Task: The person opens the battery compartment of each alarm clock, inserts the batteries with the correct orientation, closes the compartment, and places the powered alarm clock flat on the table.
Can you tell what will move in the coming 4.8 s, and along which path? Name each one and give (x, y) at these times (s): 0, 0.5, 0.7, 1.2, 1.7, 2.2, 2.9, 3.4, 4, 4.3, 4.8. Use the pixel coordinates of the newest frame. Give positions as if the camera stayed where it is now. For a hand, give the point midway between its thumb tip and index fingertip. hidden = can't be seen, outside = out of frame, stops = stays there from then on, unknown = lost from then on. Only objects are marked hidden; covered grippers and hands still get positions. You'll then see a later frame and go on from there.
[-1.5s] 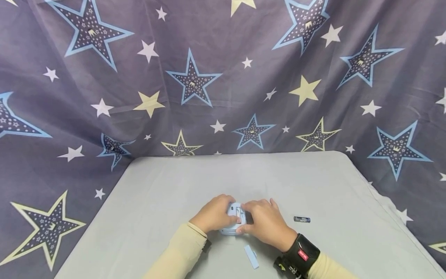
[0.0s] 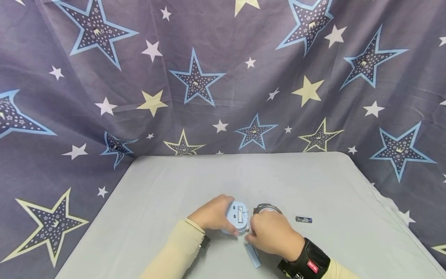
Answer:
light blue battery cover: (253, 257) (253, 257) (253, 257) (254, 259) (254, 260) (253, 257) (251, 246) (249, 235) (246, 219) (246, 215) (242, 214)
right hand: (246, 236) (247, 246) (247, 247) (246, 247) (246, 247) (250, 248) (251, 238) (249, 229) (247, 214) (246, 210) (242, 209)

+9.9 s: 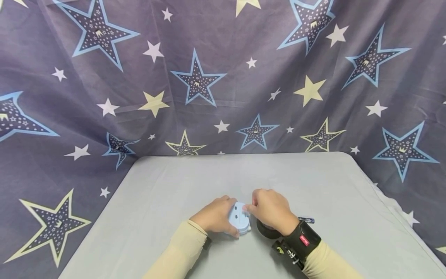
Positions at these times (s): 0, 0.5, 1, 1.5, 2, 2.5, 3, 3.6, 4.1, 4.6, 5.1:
light blue alarm clock: (239, 218) (239, 218) (240, 219) (241, 212) (238, 207) (235, 204) (231, 201) (228, 198) (227, 198) stops
light blue battery cover: (242, 215) (241, 216) (242, 215) (242, 208) (239, 203) (237, 200) (234, 201) hidden hidden hidden hidden
left hand: (232, 219) (229, 219) (229, 219) (229, 213) (227, 207) (225, 201) (223, 197) (222, 197) (219, 193) (217, 193) (215, 192)

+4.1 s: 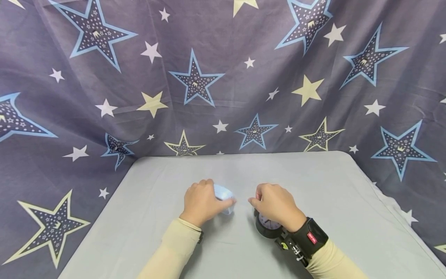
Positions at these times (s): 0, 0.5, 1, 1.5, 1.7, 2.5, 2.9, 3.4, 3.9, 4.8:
left hand: (218, 193) (215, 193) (214, 192) (213, 192) (213, 191) (214, 192) (212, 187) (222, 187) (238, 195) (250, 213)
right hand: (249, 200) (249, 200) (249, 200) (249, 201) (250, 201) (253, 200) (262, 201) (270, 205) (275, 207) (272, 208)

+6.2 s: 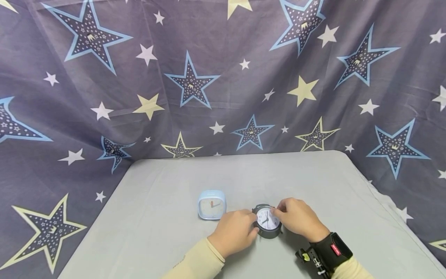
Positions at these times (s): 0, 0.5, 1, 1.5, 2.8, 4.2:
black twin-bell alarm clock: (267, 221) (266, 221) (264, 219) (266, 220) (264, 225) (267, 210)
left hand: (249, 226) (248, 226) (249, 225) (259, 200) (257, 210) (252, 204)
right hand: (267, 211) (267, 211) (266, 211) (267, 210) (271, 198) (272, 199)

